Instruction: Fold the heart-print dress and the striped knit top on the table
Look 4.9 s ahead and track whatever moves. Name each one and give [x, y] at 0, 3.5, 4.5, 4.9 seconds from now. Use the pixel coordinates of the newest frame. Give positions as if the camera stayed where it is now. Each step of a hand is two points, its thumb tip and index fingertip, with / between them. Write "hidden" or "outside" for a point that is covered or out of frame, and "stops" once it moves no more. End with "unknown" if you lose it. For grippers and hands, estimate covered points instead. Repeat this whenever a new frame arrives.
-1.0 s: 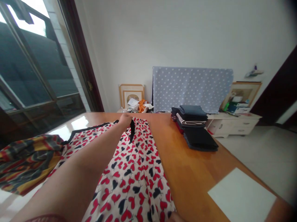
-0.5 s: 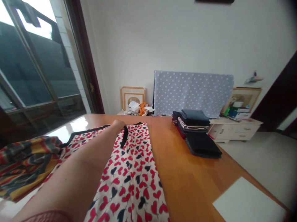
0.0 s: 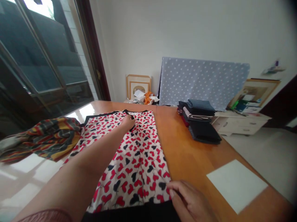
heart-print dress with black trim: [130, 160] [136, 152] [134, 164] [140, 155]
left hand: [135, 121]/[134, 121] [143, 113]/[140, 111] [110, 156]/[108, 154] [156, 174]/[150, 178]
right hand: [173, 192]/[167, 191] [163, 137]/[161, 140] [161, 142]/[159, 144] [161, 142]/[159, 144]

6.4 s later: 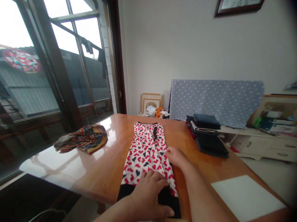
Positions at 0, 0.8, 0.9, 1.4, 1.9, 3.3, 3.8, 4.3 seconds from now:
heart-print dress with black trim: [148, 158] [136, 163] [134, 162] [138, 168] [144, 178] [145, 182] [143, 176] [139, 177]
right hand: [166, 153]/[167, 156] [161, 144]/[164, 145] [160, 145]/[162, 145] [192, 178]/[193, 182] [212, 207]/[210, 204] [224, 197]/[230, 209] [214, 173]/[214, 179] [197, 156]/[200, 151]

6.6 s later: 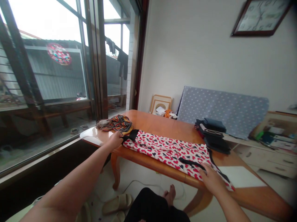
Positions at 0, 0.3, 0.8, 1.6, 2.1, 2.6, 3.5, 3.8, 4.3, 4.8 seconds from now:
heart-print dress with black trim: [166, 152] [166, 152] [164, 150] [163, 148] [160, 146] [159, 147] [160, 147] [158, 147] [159, 148] [161, 150]
left hand: [123, 142]/[122, 139] [123, 141]/[125, 138] [131, 142]/[133, 141] [143, 144]/[143, 142] [177, 158]/[183, 156] [176, 148]/[178, 148] [180, 150]/[178, 146] [180, 151]/[177, 145] [174, 138]/[175, 138] [173, 139]/[173, 139]
right hand: [200, 169]/[201, 164] [200, 169]/[201, 164] [206, 165]/[205, 160] [210, 169]/[207, 164] [213, 170]/[209, 165] [221, 164]/[217, 162] [208, 155]/[203, 149] [208, 147]/[204, 144] [206, 144]/[204, 142] [204, 149]/[203, 146]

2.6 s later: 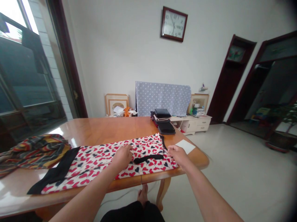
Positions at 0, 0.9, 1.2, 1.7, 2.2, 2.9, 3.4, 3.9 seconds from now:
heart-print dress with black trim: [108, 162] [111, 161] [110, 161] [111, 162] [115, 163] [115, 165] [116, 162] [115, 161]
left hand: [130, 153]/[133, 151] [135, 153]/[133, 148] [135, 154]/[133, 147] [127, 141]/[129, 142] [126, 144]/[127, 143] [121, 155]/[121, 156] [120, 164]/[127, 154] [121, 162]/[117, 166]
right hand: [168, 150]/[166, 149] [160, 145]/[155, 141] [158, 138]/[155, 136] [157, 135]/[156, 134] [157, 140]/[156, 138] [163, 153]/[163, 152] [166, 156]/[160, 147] [168, 159]/[168, 159]

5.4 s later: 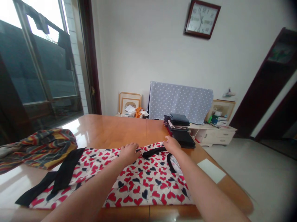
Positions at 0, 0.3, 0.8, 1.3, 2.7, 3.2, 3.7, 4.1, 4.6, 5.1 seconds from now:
heart-print dress with black trim: [116, 176] [116, 177] [118, 177] [118, 177] [114, 178] [117, 187] [125, 185] [128, 185] [117, 190] [121, 189]
left hand: [139, 151]/[138, 149] [136, 150]/[138, 150] [137, 148]/[136, 149] [140, 154]/[139, 149] [133, 194]/[135, 196] [84, 195]/[90, 189] [57, 182]/[60, 181] unknown
right hand: [164, 143]/[165, 139] [163, 144]/[162, 139] [176, 149]/[174, 148] [172, 152]/[172, 151] [198, 204]/[190, 198] [178, 202]/[175, 193] [140, 202]/[138, 197] [140, 199]/[139, 197] [141, 197]/[142, 200] [138, 202]/[139, 203]

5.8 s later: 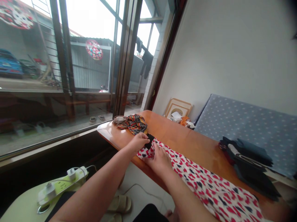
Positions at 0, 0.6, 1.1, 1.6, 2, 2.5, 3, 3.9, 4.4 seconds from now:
heart-print dress with black trim: [189, 175] [181, 168] [184, 168] [182, 169] [184, 170] stops
left hand: [151, 140]/[148, 139] [146, 142]/[149, 142] [151, 143]/[153, 139] [144, 135]/[145, 137] [146, 133]/[146, 135] [145, 136]/[146, 138] [149, 137]/[151, 136] [150, 134]/[149, 136] [147, 138]/[148, 136]
right hand: [149, 155]/[153, 145] [163, 129]/[164, 138] [159, 137]/[157, 137] [145, 156]/[143, 149] [163, 139]/[161, 141] [167, 129]/[166, 132] [164, 134]/[162, 135] [145, 150]/[144, 146] [142, 150]/[142, 146]

